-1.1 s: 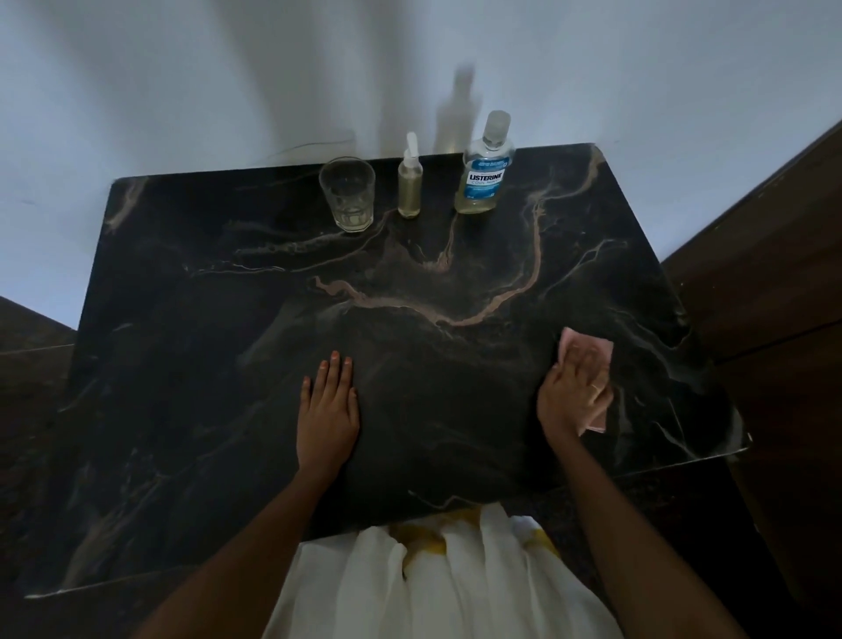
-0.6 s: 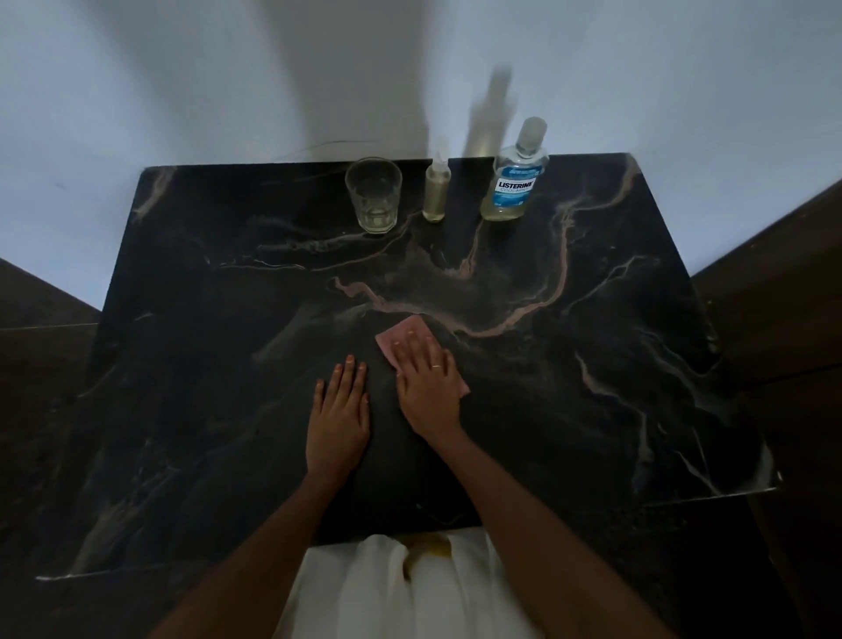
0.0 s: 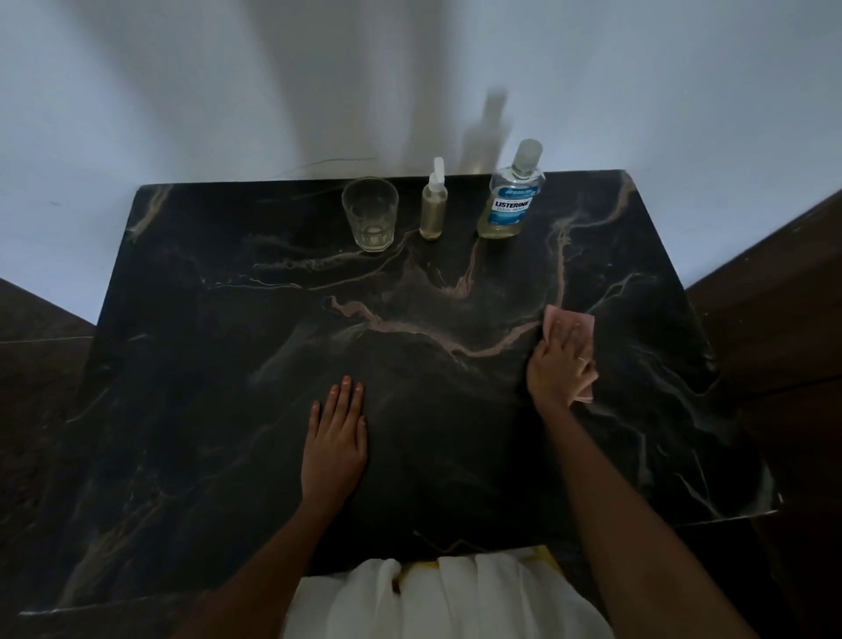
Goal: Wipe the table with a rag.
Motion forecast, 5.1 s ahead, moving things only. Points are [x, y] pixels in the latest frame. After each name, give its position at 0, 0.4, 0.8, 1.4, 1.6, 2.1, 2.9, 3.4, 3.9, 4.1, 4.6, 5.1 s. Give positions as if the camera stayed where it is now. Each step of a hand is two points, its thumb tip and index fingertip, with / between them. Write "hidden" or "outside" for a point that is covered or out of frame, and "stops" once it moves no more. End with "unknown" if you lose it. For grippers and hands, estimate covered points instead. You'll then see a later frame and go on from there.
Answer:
folded pink rag: [568, 353] [390, 363] [470, 367] [442, 387] [393, 385] [383, 384] [381, 405] [379, 413] [337, 332] [318, 291] [299, 239] [300, 239]
left hand: [363, 420]/[354, 386] [360, 423]/[354, 396] [368, 422]/[369, 408] [319, 423]/[317, 400] [278, 425]/[276, 402] [255, 423]/[256, 400] [313, 411]/[316, 394] [360, 413]/[352, 385] [310, 329]/[310, 308] [294, 291]/[292, 274] [275, 240]/[277, 227] [288, 255]/[283, 233]
right hand: [545, 343]/[562, 317] [371, 382]/[370, 356] [447, 373]/[449, 335] [414, 387]/[423, 347] [365, 401]/[363, 364] [361, 404]/[359, 374] [339, 416]/[354, 388] [384, 401]/[394, 368] [350, 319]/[353, 308] [335, 283]/[335, 270] [311, 220]/[311, 219] [319, 256]/[321, 242]

